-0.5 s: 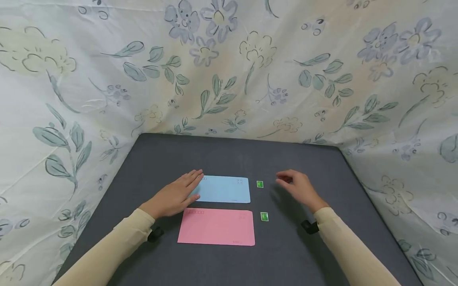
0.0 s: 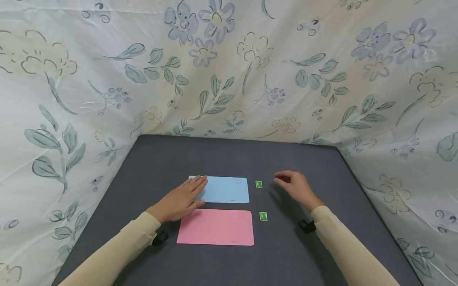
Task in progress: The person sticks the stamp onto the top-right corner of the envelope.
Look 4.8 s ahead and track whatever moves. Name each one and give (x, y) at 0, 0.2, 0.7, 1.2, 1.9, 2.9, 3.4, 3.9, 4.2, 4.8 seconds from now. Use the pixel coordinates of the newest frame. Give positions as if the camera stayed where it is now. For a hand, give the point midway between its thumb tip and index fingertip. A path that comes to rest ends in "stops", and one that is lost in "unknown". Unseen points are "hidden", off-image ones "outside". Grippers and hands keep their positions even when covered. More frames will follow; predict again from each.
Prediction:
left hand: (206, 192) (209, 194) (212, 199) (215, 204) (218, 211) stops
right hand: (276, 179) (275, 180) (271, 180) (266, 182) (264, 184) stops

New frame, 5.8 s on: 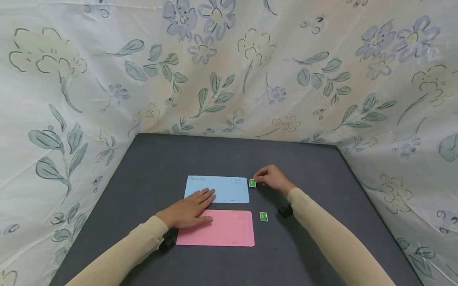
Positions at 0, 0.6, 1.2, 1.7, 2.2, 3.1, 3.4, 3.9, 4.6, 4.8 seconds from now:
green postage stamp: (253, 183) (250, 183) (246, 182) (244, 182) (243, 181) (240, 180) (239, 181) (238, 181) stops
right hand: (256, 179) (253, 180) (249, 178) (248, 178) (246, 178) (243, 177) (242, 177) stops

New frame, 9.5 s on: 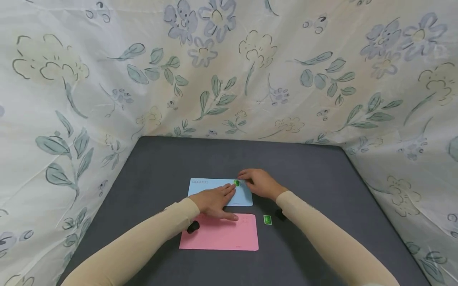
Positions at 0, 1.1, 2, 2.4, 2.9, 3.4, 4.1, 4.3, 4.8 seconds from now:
right hand: (243, 180) (245, 188) (246, 189) (246, 189) (246, 189) (245, 192) (251, 194) (253, 195) (262, 195)

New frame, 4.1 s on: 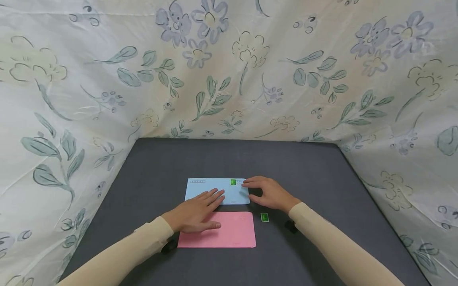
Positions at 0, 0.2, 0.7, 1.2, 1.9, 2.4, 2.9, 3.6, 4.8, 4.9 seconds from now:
right hand: (247, 191) (249, 192) (258, 192) (269, 190) (276, 194) (276, 196) (276, 201) (272, 209) (267, 215) (267, 215)

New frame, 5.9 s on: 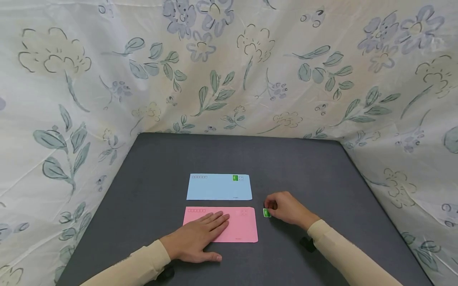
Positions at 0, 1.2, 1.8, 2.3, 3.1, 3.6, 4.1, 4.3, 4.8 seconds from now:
green postage stamp: (267, 213) (266, 212) (267, 213) (263, 212) (254, 211) (248, 211) (246, 214) (245, 215) (246, 210)
right hand: (270, 211) (269, 209) (269, 209) (265, 209) (257, 208) (249, 208) stops

